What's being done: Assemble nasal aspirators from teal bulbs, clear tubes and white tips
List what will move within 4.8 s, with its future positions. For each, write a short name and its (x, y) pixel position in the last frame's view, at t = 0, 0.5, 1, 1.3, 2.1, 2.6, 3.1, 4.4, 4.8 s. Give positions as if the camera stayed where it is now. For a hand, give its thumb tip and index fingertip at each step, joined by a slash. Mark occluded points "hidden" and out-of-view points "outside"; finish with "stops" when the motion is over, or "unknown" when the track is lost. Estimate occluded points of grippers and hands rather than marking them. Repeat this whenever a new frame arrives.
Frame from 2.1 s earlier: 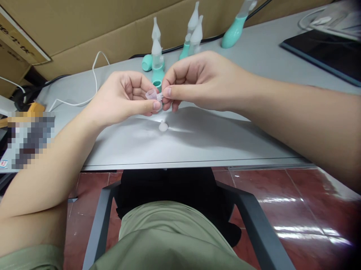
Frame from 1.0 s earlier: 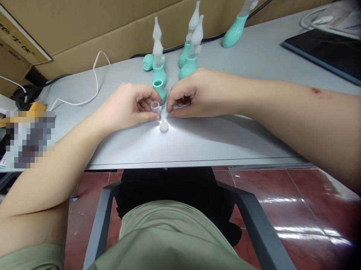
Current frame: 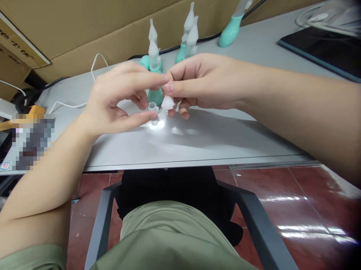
white nozzle tip: (168, 103) (166, 104) (156, 83) (157, 84) (156, 79) (157, 81) (155, 78) (155, 73) (154, 74)
left hand: (159, 122)/(176, 77) (167, 112)/(169, 102) (170, 93)/(160, 89) (162, 92)/(161, 83) (169, 86)/(160, 82) (171, 92)/(162, 86) (168, 89)/(159, 83) (167, 78)/(155, 81) (171, 76)/(156, 80)
right hand: (149, 99)/(165, 100) (149, 106)/(159, 105) (157, 90)/(158, 86) (153, 96)/(163, 85) (141, 95)/(165, 82) (155, 101)/(164, 79) (146, 93)/(158, 80) (152, 78)/(150, 81) (152, 79)/(157, 82)

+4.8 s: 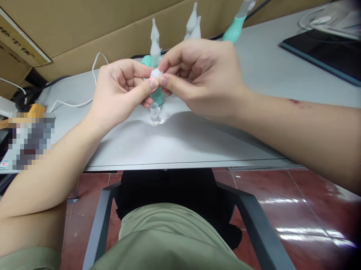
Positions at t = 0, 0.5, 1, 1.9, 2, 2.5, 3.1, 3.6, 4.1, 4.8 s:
white nozzle tip: (156, 75) (157, 80) (159, 83) (154, 129) (153, 129) (154, 126) stops
teal bulb: (159, 74) (159, 74) (159, 74) (159, 74) (159, 74) (159, 74) (158, 76) (158, 60) stops
clear plastic tube: (156, 62) (156, 62) (156, 62) (156, 62) (156, 62) (156, 62) (156, 61) (163, 35) (179, 50) (194, 35)
white nozzle tip: (155, 49) (155, 49) (155, 49) (155, 49) (155, 49) (155, 49) (155, 48) (168, 13) (198, 37) (225, 3)
left hand: (173, 77)/(158, 81) (178, 89)/(156, 89) (174, 88)/(163, 88) (147, 132)/(154, 137) (149, 131)/(153, 135) (152, 129)/(154, 129) (160, 69)/(152, 54) (173, 58)/(165, 47) (173, 70)/(176, 61) (169, 70)/(173, 67)
right hand: (154, 80)/(158, 83) (139, 95)/(164, 80) (147, 104)/(170, 80) (169, 126)/(166, 122) (170, 126)/(168, 125) (163, 121)/(164, 128) (175, 62)/(185, 72) (164, 56)/(175, 21) (168, 57)/(172, 48) (202, 24)/(188, 32)

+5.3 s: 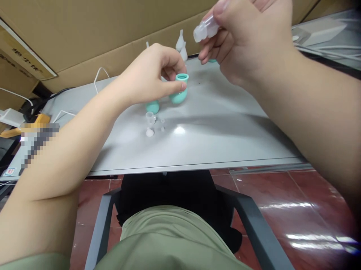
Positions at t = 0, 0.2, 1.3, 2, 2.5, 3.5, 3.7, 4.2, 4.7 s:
teal bulb: (179, 89) (177, 96) stops
clear plastic tube: (206, 31) (197, 46) (176, 94) (173, 102) (173, 103) (164, 88) (161, 83) (162, 81) (164, 86)
white nozzle tip: (217, 24) (224, 17) (188, 84) (180, 95) (181, 96) (185, 131) stops
small clear valve ring: hidden hidden hidden hidden hidden (171, 88) (169, 82) (168, 80) (172, 85)
left hand: (185, 95)/(180, 87) (178, 98)/(178, 92) unknown
right hand: (196, 17)/(207, 25) (188, 37)/(197, 36) (164, 99)/(180, 88) (167, 100)/(174, 97) (171, 100)/(177, 95) (169, 108)/(177, 105) (157, 90)/(172, 84) (159, 84)/(171, 84) (162, 91)/(176, 89)

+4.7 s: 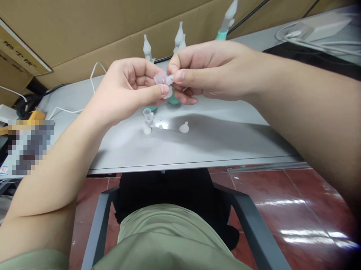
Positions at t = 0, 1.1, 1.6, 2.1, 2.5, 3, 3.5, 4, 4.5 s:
clear plastic tube: (162, 80) (163, 83) (163, 85) (167, 94) (166, 95) (175, 101) (180, 109) stops
white nozzle tip: (184, 128) (184, 128) (184, 128) (184, 128) (184, 128) (184, 128) (184, 128) (180, 119) (166, 91)
small clear valve ring: (170, 79) (171, 83) (185, 77) hidden hidden hidden (190, 114) stops
left hand: (190, 92)/(165, 85) (186, 93)/(165, 87) (174, 99)/(165, 91) (173, 99)/(166, 96) (170, 102)/(172, 59) (171, 109)/(177, 52) (168, 95)/(167, 91) (177, 93)/(170, 89) (175, 82)/(173, 75)
right hand: (159, 86)/(174, 84) (163, 88)/(172, 86) (180, 82)/(187, 78) (195, 108)/(188, 109) (168, 89)/(169, 81) (172, 104)/(173, 100) (185, 107)/(180, 99) (176, 117)/(181, 120) (143, 78)/(168, 76)

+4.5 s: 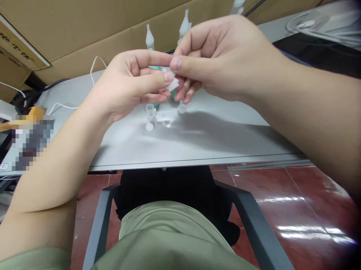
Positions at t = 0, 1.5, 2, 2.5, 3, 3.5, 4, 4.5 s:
white nozzle tip: (172, 83) (171, 74) (167, 61) (168, 59) (173, 65) (174, 68) (176, 73) (174, 76)
left hand: (181, 74)/(179, 66) (193, 76)/(176, 72) (177, 61)/(175, 60) (179, 61)/(174, 56) (186, 61)/(181, 64) (195, 70)/(179, 68) (188, 80)/(179, 74) (183, 82)/(176, 73)
right hand: (147, 70)/(173, 68) (165, 83)/(174, 74) (160, 64)/(164, 60) (159, 64)/(170, 62) (163, 79)/(175, 69) (183, 69)/(180, 61) (161, 74)/(181, 69) (192, 73)/(183, 72)

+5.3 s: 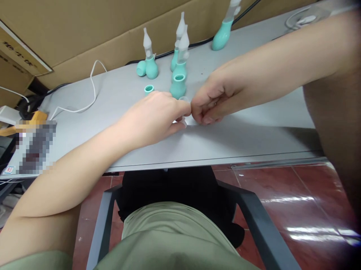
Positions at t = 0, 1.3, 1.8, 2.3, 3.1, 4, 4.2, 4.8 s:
teal bulb: (180, 70) (180, 70) (179, 70) (175, 37) (158, 84) (161, 88) (160, 82) (126, 94)
clear tube with white tip: (184, 46) (184, 46) (182, 43) outside (190, 53) (204, 47) (221, 34) (183, 61)
left hand: (175, 121)/(180, 122) (154, 60)/(146, 75) (150, 63)/(149, 76) (146, 56)/(154, 32) (180, 80)/(159, 95) (179, 85)/(170, 99) (176, 81)/(165, 82) (131, 99)/(122, 89)
right hand: (196, 117)/(194, 118) (201, 74)/(202, 70) (176, 59)/(173, 43) (172, 7)/outside (168, 77)/(174, 65) (183, 65)/(187, 54) (212, 33)/(210, 31) (166, 71)/(173, 67)

